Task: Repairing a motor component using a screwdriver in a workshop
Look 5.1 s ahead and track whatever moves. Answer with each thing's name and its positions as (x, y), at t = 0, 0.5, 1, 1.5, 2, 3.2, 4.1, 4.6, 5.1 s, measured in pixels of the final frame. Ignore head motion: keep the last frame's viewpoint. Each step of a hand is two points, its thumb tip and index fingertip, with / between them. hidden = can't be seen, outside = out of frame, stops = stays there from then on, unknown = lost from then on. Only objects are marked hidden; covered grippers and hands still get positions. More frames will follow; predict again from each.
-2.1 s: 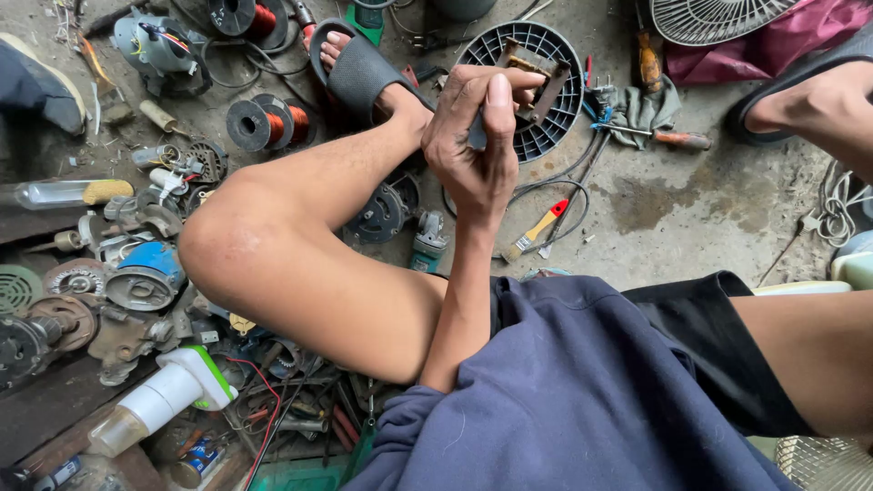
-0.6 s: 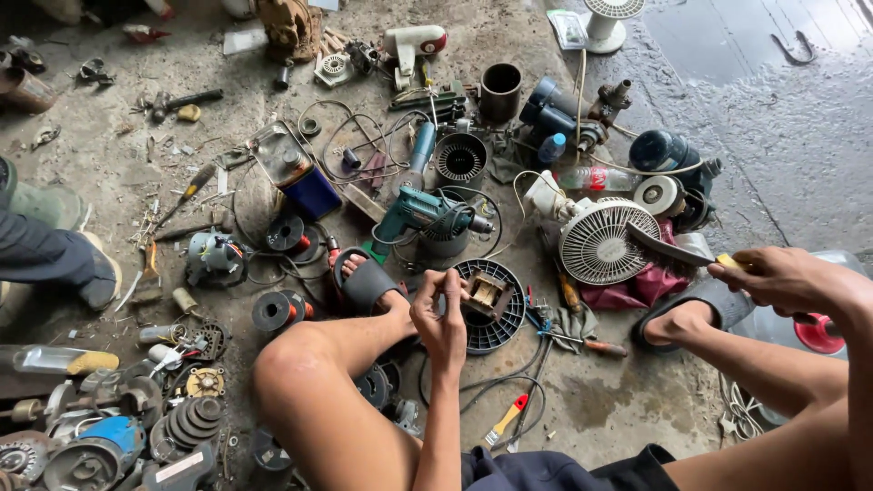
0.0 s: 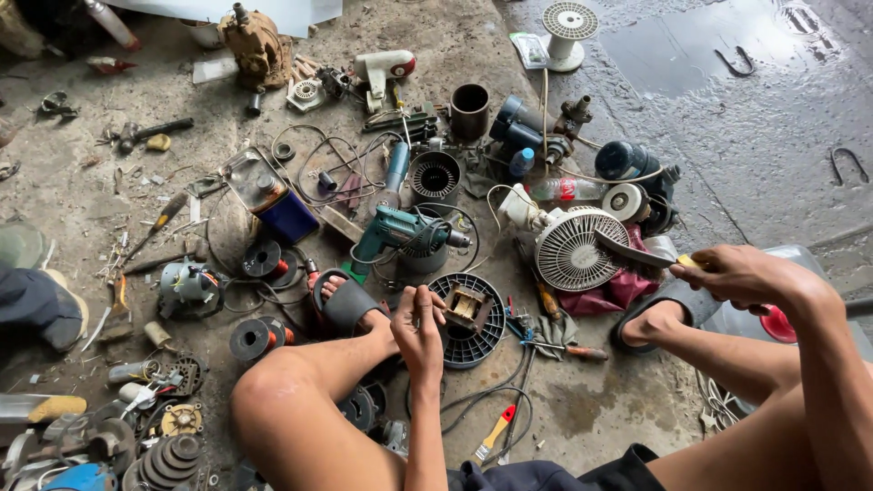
wire brush with yellow handle: (648, 258) (651, 262) (640, 264) (590, 288) (495, 270) (448, 248) (456, 254) (471, 260) (475, 265)
left hand: (424, 291)/(438, 307) (429, 293)/(446, 295) (422, 286)/(446, 288) (420, 279)/(443, 280) (423, 287)/(446, 294) (462, 389)/(474, 380) (506, 322)/(436, 308) (484, 337)/(447, 315) (459, 351)/(448, 304)
right hand: (676, 268)/(716, 296) (677, 273)/(716, 301) (667, 276)/(698, 301) (630, 304)/(666, 326) (529, 286)/(552, 291) (465, 256)/(496, 264) (483, 263)/(514, 266) (497, 272)/(532, 278) (494, 277)/(527, 291)

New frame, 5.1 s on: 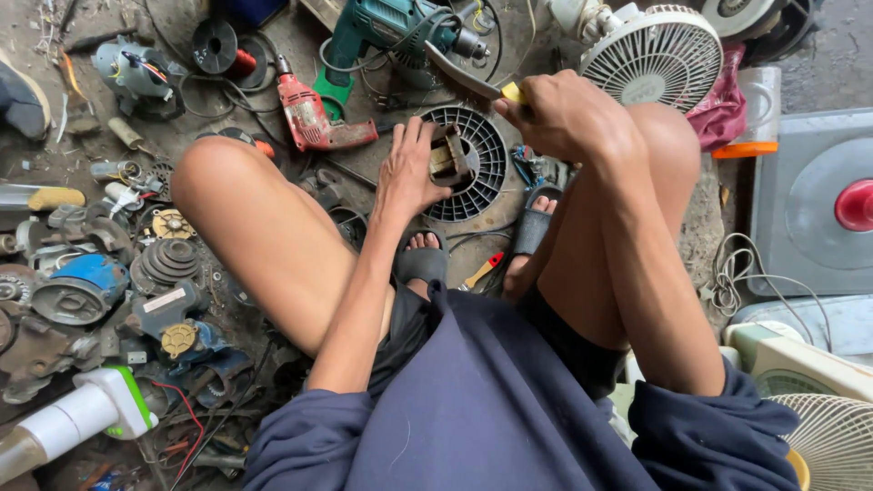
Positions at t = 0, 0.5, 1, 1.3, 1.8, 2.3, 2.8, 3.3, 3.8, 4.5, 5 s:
wire brush with yellow handle: (476, 83) (484, 87) (482, 84) (459, 64) (480, 33) (491, 121) (492, 154) (508, 163) (496, 161) (478, 156) (467, 137)
small rusty transformer core: (446, 158) (453, 166) (453, 171) (443, 168) (447, 186) (436, 185) (443, 191) stops
left hand: (443, 190)/(436, 131) (438, 194)/(442, 135) (495, 189)/(409, 148) (495, 185)/(434, 164) (490, 214)/(455, 167) (496, 196)/(457, 167) (509, 198)/(466, 170) (508, 204)/(467, 174) (509, 201)/(467, 173) (504, 202)/(457, 175) (502, 204)/(457, 180)
right hand: (498, 107)/(539, 133) (508, 113)/(549, 130) (508, 110)/(554, 126) (488, 93)/(529, 108) (506, 58)/(545, 79) (509, 156)/(534, 174) (505, 179)/(531, 198) (512, 194)/(539, 212) (503, 193)/(527, 212) (490, 189)/(513, 205) (485, 184)/(505, 192)

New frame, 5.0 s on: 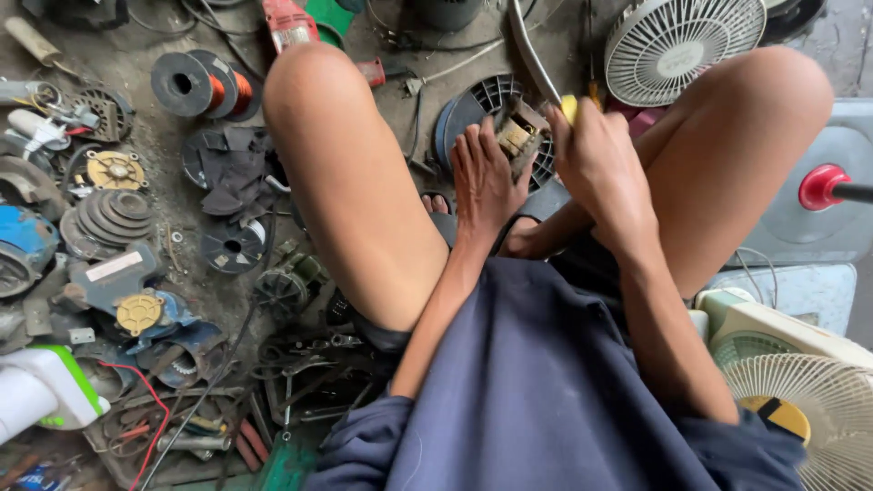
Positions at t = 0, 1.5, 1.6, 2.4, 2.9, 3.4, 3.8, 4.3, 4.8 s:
wire brush with yellow handle: (537, 65) (540, 116) (550, 106) (549, 132) (544, 133) (540, 134) (538, 135) (549, 118) (532, 116)
left hand: (532, 153)/(487, 120) (533, 162)/(491, 129) (533, 158)/(492, 128) (535, 157)/(489, 125) (529, 149)/(486, 123) (534, 162)/(488, 128) (524, 167)/(486, 134) (530, 162)/(487, 134) (522, 170)/(484, 133)
right hand: (553, 125)/(570, 137) (536, 147)/(555, 157) (539, 127)/(558, 133) (549, 169)/(568, 189) (538, 134)/(537, 126) (542, 174)/(561, 185) (537, 161)/(555, 178) (547, 157)/(565, 169) (532, 146)/(556, 162)

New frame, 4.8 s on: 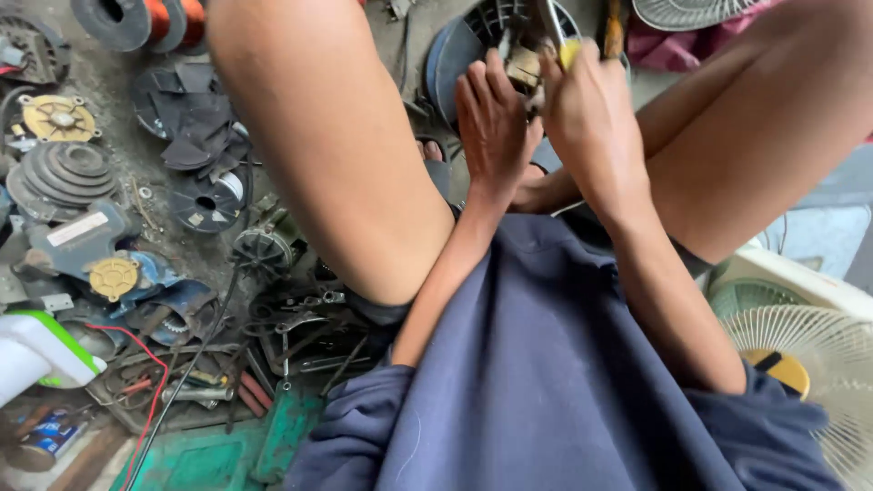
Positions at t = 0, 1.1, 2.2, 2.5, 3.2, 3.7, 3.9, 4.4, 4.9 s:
wire brush with yellow handle: (554, 27) outside (704, 16) (686, 14) (676, 22) (680, 13) (685, 8) outside outside
small rusty transformer core: (524, 68) (519, 52) (527, 56) (530, 59) (544, 62) (544, 62) (551, 52) (556, 69) (549, 61)
left hand: (538, 103)/(492, 56) (542, 83)/(487, 37) (494, 97)/(523, 8) (513, 107)/(532, 11) (476, 3)/(491, 35) (504, 30)/(497, 3) (575, 62)/(545, 17) (595, 40)/(565, 11) (579, 52)/(558, 13)
right hand: (554, 69)/(584, 88) (552, 17)/(587, 40) (686, 7)/(676, 55) (671, 23)/(668, 65) (661, 13)/(660, 48) (664, 5)/(658, 43) outside/(660, 39) (645, 9)/(646, 49) (637, 9)/(638, 47)

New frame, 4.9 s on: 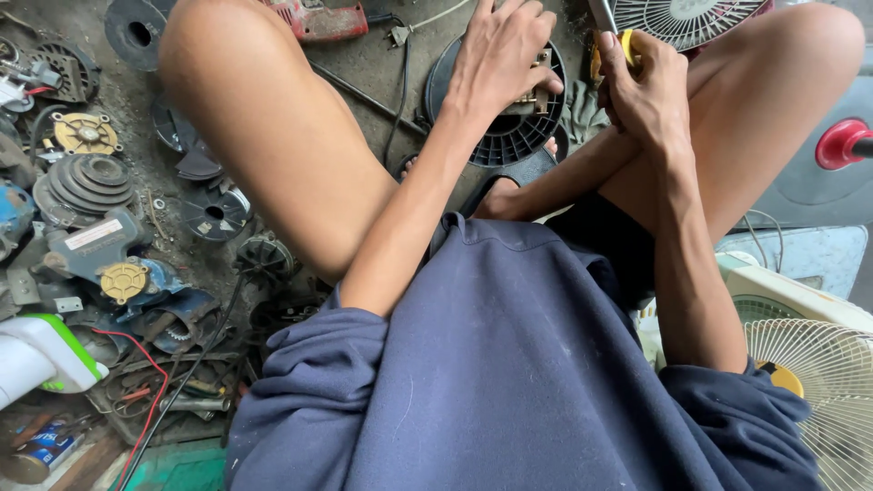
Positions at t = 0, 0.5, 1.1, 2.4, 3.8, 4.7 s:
wire brush with yellow handle: (607, 23) (636, 13) (571, 69) (629, 52) (649, 68) (641, 54)
small rusty transformer core: (529, 85) (515, 81) (520, 82) (527, 72) (499, 74) (489, 95)
left hand: (559, 77)/(536, 42) (513, 51)/(514, 10) (532, 114)/(500, 37) (508, 132)/(468, 26) (522, 82)/(463, 40) (499, 131)/(489, 58)
right hand: (605, 37)/(612, 72) (634, 32)/(638, 68) (584, 118)/(608, 135) (624, 121)/(625, 147) (634, 138)/(630, 164) (616, 128)/(610, 163)

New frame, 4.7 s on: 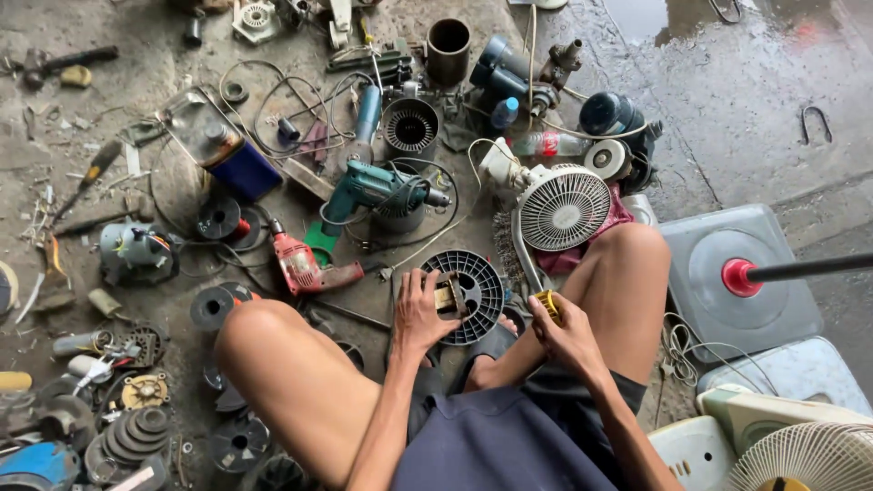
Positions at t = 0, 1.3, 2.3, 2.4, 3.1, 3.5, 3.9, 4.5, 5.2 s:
wire brush with yellow handle: (524, 256) (527, 258) (544, 253) (532, 256) (525, 258) (525, 266) (502, 259) (480, 277) (486, 272)
small rusty transformer core: (446, 296) (451, 287) (470, 277) (466, 273) (474, 277) (472, 276) (468, 281) stops
left hand: (460, 317)/(439, 275) (483, 303)/(439, 267) (491, 310)/(444, 263) (491, 313)/(442, 264) (492, 304)/(451, 261) (497, 300)/(449, 262) (499, 317)/(447, 269) (488, 304)/(452, 265) (501, 306)/(435, 267)
right hand: (528, 299)/(535, 321) (534, 300)/(533, 315) (558, 292)/(559, 303) (549, 294)/(549, 310) (543, 294)/(541, 310) (541, 301)/(542, 317) (517, 292)/(529, 309) (506, 310)/(526, 317) (505, 303)/(525, 313)

